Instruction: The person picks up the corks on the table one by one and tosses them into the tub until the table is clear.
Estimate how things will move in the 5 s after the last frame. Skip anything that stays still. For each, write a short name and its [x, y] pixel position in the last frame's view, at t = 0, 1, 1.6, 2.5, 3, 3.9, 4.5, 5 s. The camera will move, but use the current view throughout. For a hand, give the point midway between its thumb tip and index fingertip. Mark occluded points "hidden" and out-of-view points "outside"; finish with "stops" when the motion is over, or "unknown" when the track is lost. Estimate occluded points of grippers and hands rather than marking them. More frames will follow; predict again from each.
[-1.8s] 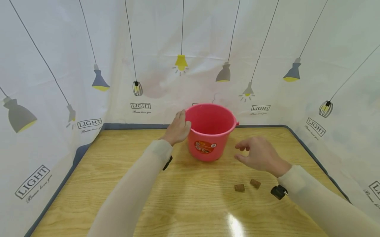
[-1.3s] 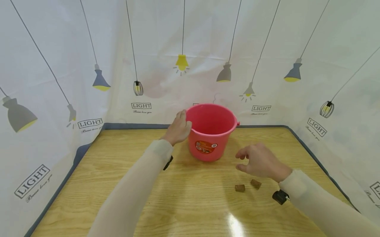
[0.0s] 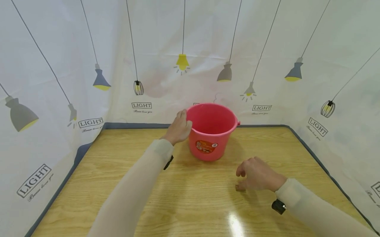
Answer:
small brown cork: [239, 188] [239, 188] [239, 188] [235, 170] [235, 161] [234, 146] [233, 138] [232, 131]
right hand: [235, 179] [236, 184] [237, 185] [233, 171] [233, 162] [231, 148] [230, 139] [229, 132]

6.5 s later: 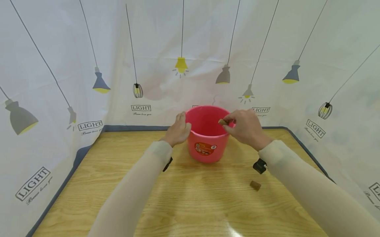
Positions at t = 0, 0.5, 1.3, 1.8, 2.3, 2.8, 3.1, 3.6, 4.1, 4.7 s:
right hand: [220, 124] [219, 125] [219, 123] [220, 124] [222, 126] [224, 129] [225, 132] [227, 137] [229, 143] [232, 149]

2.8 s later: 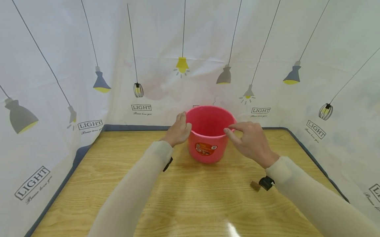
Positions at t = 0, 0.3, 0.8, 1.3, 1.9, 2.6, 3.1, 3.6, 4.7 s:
right hand: [224, 129] [226, 132] [227, 137] [230, 144] [233, 149] [242, 158] [244, 166] [246, 171] [255, 181]

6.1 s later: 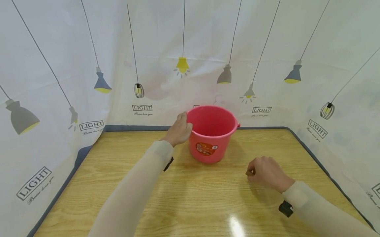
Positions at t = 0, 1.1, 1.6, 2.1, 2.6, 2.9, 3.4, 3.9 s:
small brown cork: [250, 173] [242, 154] [240, 146] [238, 139] [233, 130] [230, 127] [226, 123] [224, 122]
right hand: [248, 173] [238, 156] [235, 148] [233, 141] [228, 131] [226, 129] [222, 126] [219, 126]

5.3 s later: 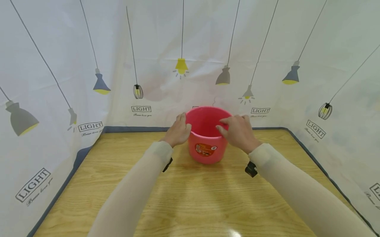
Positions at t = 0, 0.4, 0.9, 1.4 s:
left hand: [188, 117] [188, 117] [188, 116] [180, 121]
right hand: [217, 125] [218, 124] [221, 122] [227, 121]

